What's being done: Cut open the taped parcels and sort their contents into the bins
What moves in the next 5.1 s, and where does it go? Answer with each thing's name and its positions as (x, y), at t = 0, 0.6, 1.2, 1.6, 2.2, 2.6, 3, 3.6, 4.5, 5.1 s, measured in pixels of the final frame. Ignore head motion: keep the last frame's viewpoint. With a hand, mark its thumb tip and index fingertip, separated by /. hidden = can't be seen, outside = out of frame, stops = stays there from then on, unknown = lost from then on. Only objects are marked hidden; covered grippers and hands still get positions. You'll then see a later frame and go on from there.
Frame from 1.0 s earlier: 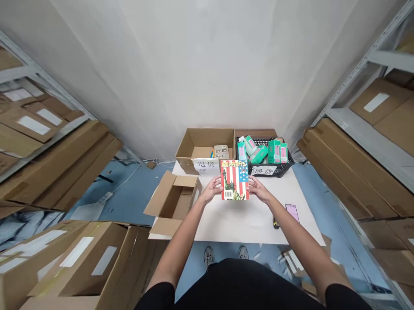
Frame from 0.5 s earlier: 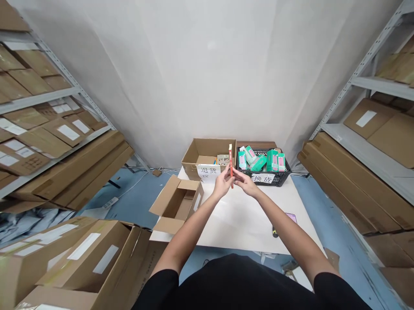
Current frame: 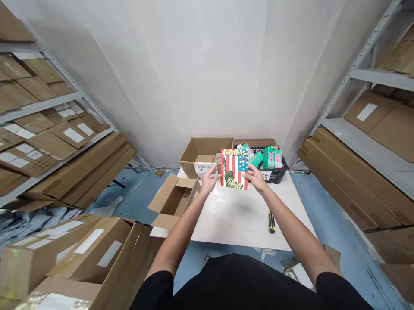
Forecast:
American flag cover book: (234, 169) (229, 166) (221, 157) stops
white wrapping sheet: (230, 215) (230, 215) (230, 215) (230, 215) (234, 206) (200, 182) (185, 203) (212, 191) (402, 289) hidden
small open cardboard box: (176, 201) (176, 201) (176, 201) (176, 201) (176, 201) (179, 204) (189, 204) (221, 188) outside hidden
left hand: (225, 176)/(221, 165) (221, 172)/(222, 163) (209, 150)/(207, 145) (215, 188)/(215, 184) (236, 220)/(238, 211) (177, 207)/(179, 200) (169, 226)/(170, 218) (197, 209)/(198, 210) (362, 284)/(370, 290) (274, 213)/(281, 207)
right hand: (241, 174)/(241, 166) (237, 170)/(238, 162) (231, 151)/(234, 148) (248, 196)/(250, 193) (233, 212)/(233, 209) (197, 190)/(197, 189) (180, 212)/(181, 206) (220, 216)/(219, 207) outside (321, 235)/(326, 223)

